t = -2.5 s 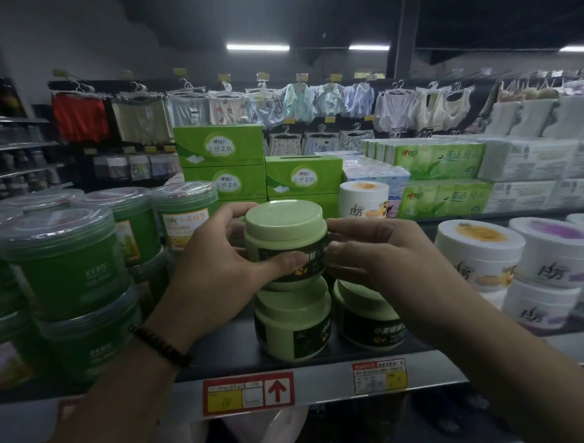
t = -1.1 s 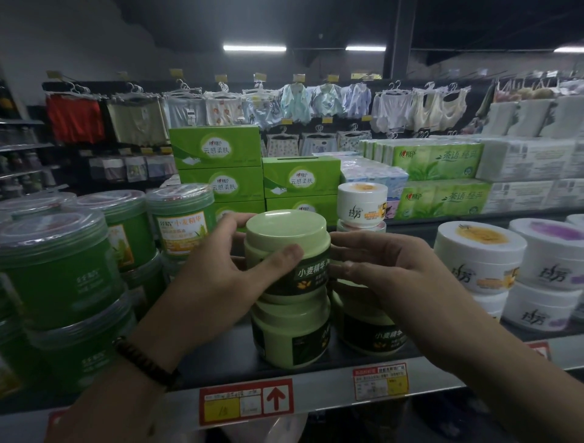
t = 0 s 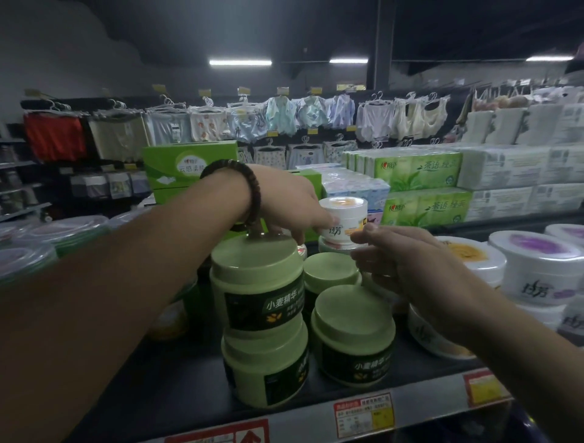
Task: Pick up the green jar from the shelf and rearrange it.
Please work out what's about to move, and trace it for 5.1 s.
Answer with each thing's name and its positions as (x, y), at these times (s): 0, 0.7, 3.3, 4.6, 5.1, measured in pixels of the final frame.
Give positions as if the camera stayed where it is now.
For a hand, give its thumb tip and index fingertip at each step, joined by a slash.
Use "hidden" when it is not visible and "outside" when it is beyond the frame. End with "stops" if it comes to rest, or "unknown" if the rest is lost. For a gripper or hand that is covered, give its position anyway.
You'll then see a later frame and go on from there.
left hand: (341, 215)/(320, 232) (344, 258)/(335, 248) (321, 296)/(352, 258) (323, 288)/(354, 256) (330, 280)/(357, 246)
right hand: (362, 228)/(345, 249) (362, 228)/(348, 258) (374, 237)/(350, 247) (380, 238)/(352, 249) (382, 236)/(351, 246)

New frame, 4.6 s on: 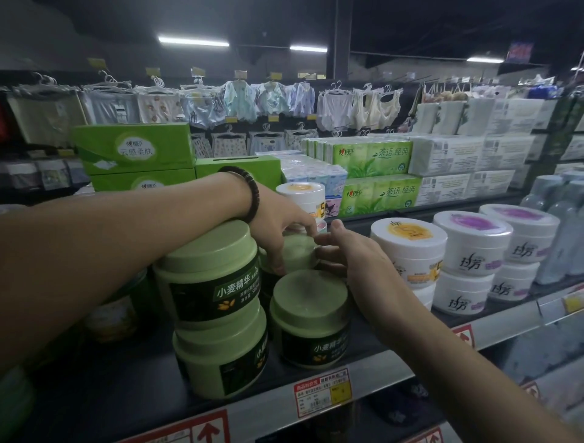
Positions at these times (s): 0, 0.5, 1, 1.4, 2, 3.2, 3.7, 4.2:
light green jar with black label: (291, 259) (290, 255) (292, 245) (292, 238) (295, 234) (309, 255) (309, 257) (313, 253)
left hand: (282, 273)/(313, 240) (288, 265)/(315, 230) (286, 255)/(317, 220) (286, 242)/(317, 208) (293, 230)/(319, 195) (318, 254)/(332, 212) (342, 235)/(332, 221) (293, 178)/(288, 188)
right hand: (335, 219)/(310, 233) (336, 217)/(309, 229) (338, 206)/(312, 229) (338, 192)/(313, 222) (364, 182)/(318, 200) (409, 198)/(349, 218) (397, 190)/(356, 222) (359, 165)/(347, 172)

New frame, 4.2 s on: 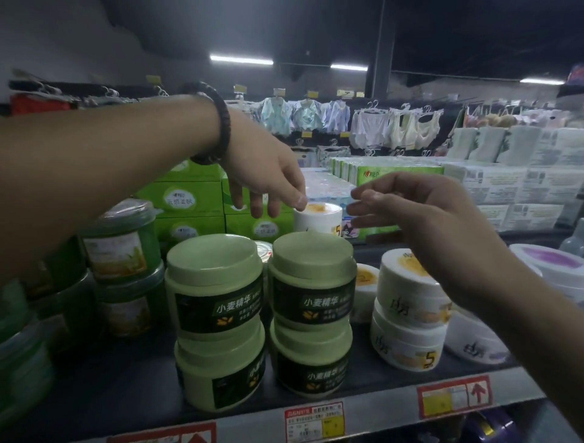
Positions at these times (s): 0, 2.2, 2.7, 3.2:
green jar with shiny clear lid: (264, 255) hidden hidden (253, 236)

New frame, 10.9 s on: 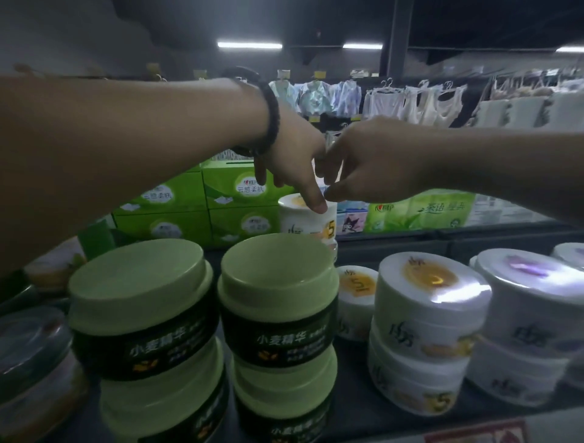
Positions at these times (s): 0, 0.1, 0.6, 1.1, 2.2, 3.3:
white jar with yellow label: (308, 218) (308, 218) (307, 221) (307, 222) (330, 218) (358, 254)
left hand: (323, 211)/(318, 171) (329, 217)/(326, 177) (319, 225)/(323, 178) (308, 232)/(322, 198) (334, 229)/(337, 180) (370, 269)/(365, 232)
right hand: (328, 190)/(339, 188) (324, 206)/(334, 201) (317, 210)/(333, 197) (308, 218)/(325, 203) (341, 216)/(339, 187) (372, 255)/(361, 226)

